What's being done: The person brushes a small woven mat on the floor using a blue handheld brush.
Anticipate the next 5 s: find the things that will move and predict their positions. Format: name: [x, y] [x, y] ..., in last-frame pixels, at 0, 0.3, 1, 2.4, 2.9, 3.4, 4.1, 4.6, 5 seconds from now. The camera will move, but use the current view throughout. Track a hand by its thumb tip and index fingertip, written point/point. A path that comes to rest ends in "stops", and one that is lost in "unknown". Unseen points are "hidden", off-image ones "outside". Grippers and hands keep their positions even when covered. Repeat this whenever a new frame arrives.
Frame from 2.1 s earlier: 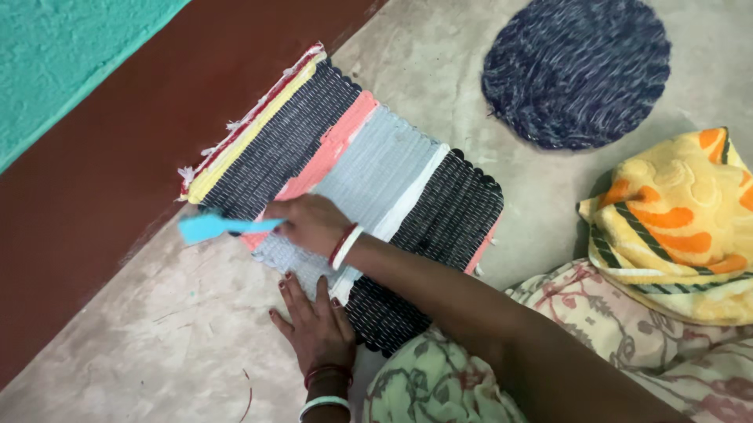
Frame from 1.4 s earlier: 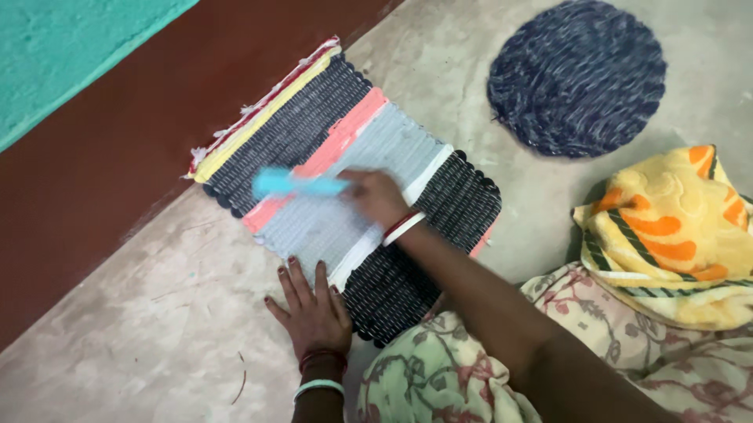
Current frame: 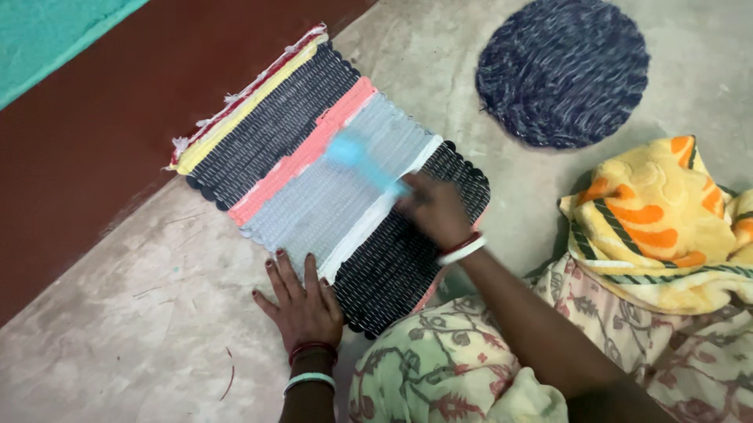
blue handheld brush: [368, 168] [383, 170] [459, 144] [405, 291] [417, 221] [411, 165] [300, 231] [331, 132] [359, 97]
left hand: [324, 282]/[309, 255] [323, 283]/[309, 254] [316, 283]/[292, 255] stops
right hand: [401, 203]/[404, 184] [415, 192]/[415, 180] [472, 199]/[466, 186] [465, 265]/[447, 263] [470, 235]/[461, 225] [446, 203]/[442, 189] [356, 238]/[350, 230] [368, 182]/[363, 167] [379, 140]/[380, 128]

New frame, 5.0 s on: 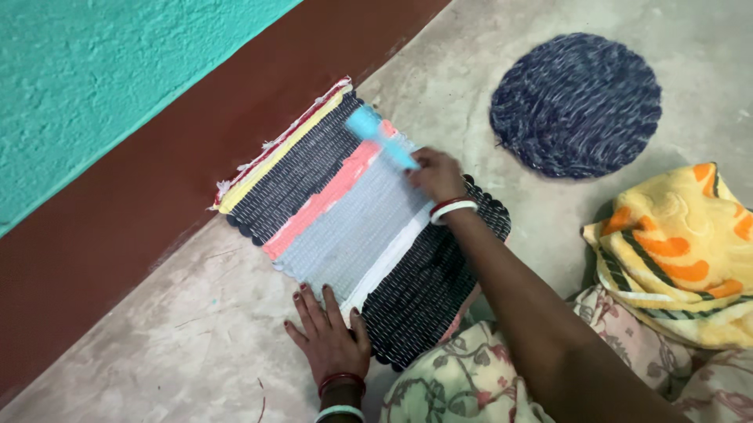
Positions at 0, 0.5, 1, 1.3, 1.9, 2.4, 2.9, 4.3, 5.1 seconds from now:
blue handheld brush: [382, 141] [268, 230] [308, 218] [420, 148] [485, 157] [507, 173] [500, 174] [449, 293] [503, 164]
right hand: [403, 179]/[403, 168] [318, 231]/[308, 222] [358, 225]/[355, 209] [432, 186]/[439, 174] [477, 206]/[477, 197] [507, 218]/[506, 211] [508, 219]/[509, 210] [502, 277]/[491, 274] [522, 206]/[519, 198]

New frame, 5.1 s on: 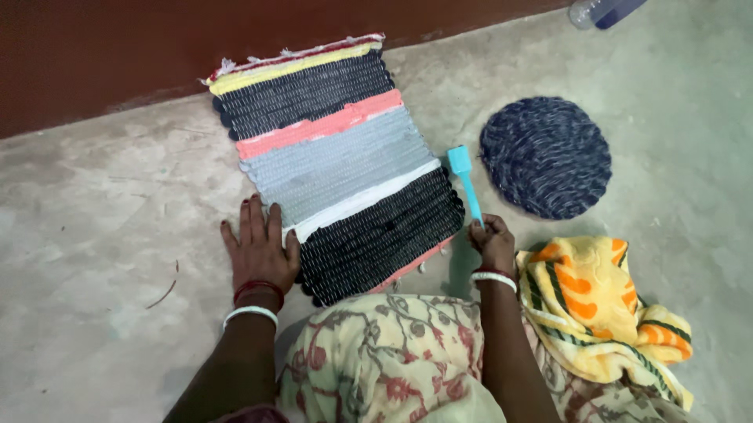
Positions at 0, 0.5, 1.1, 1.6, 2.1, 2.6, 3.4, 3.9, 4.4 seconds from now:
blue handheld brush: [467, 184] [466, 163] [449, 140] [430, 134] [275, 133] [253, 156] [272, 182] [292, 208] [283, 224]
left hand: [291, 235]/[273, 205] [294, 236]/[276, 206] [288, 239]/[269, 209] [279, 243]/[263, 210] [280, 248]/[261, 216] stops
right hand: [467, 226]/[467, 219] [460, 204]/[463, 196] [442, 178]/[442, 169] [420, 174]/[424, 164] [318, 162]/[314, 152] [305, 176]/[301, 161] [322, 201]/[323, 187] [346, 229]/[346, 217] [347, 234]/[346, 227]

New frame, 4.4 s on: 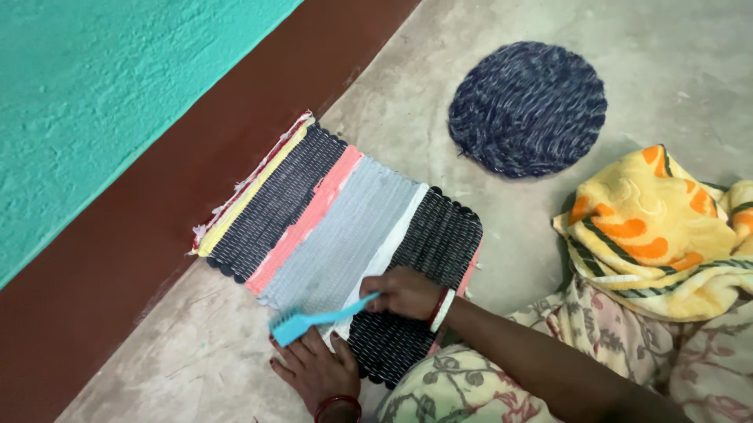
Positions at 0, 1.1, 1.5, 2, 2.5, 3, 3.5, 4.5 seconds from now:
blue handheld brush: [322, 317] [312, 308] [421, 189] [436, 189] [434, 186] [425, 187] [430, 191] [408, 293]
right hand: [379, 290]/[375, 283] [368, 296]/[363, 290] [438, 230]/[433, 221] [459, 233]/[455, 223] [456, 223]/[450, 213] [448, 220]/[443, 211] [461, 230]/[452, 216] [464, 274]/[449, 271]

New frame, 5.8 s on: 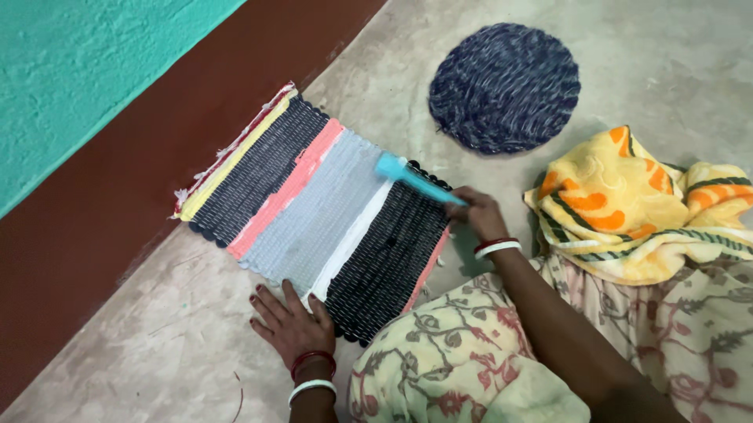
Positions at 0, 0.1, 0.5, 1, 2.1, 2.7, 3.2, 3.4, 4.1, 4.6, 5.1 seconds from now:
blue handheld brush: [419, 182] [423, 165] [386, 184] [343, 207] [280, 184] [229, 251] [281, 173] [224, 279] [320, 209] [376, 204] [423, 199]
right hand: [447, 211]/[440, 202] [442, 209]/[438, 197] [417, 208]/[413, 199] [388, 221]/[382, 213] [331, 197]/[323, 186] [277, 242]/[275, 235] [301, 213]/[300, 198] [272, 269]/[267, 260] [366, 220]/[358, 212] [420, 226]/[412, 217] [464, 227]/[457, 219]

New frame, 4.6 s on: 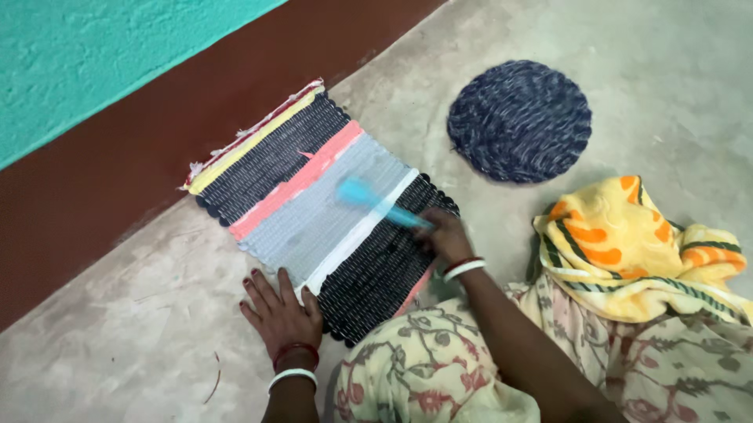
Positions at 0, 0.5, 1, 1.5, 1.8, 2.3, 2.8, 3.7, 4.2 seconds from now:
blue handheld brush: [382, 206] [426, 208] [443, 227] [414, 213] [366, 269] [353, 262] [321, 257] [313, 166] [331, 139]
right hand: [421, 232]/[415, 223] [461, 241]/[455, 232] [484, 248]/[479, 238] [452, 242]/[446, 233] [423, 266]/[415, 259] [408, 263]/[402, 259] [369, 255]/[365, 252] [344, 198]/[340, 181] [354, 170]/[354, 163]

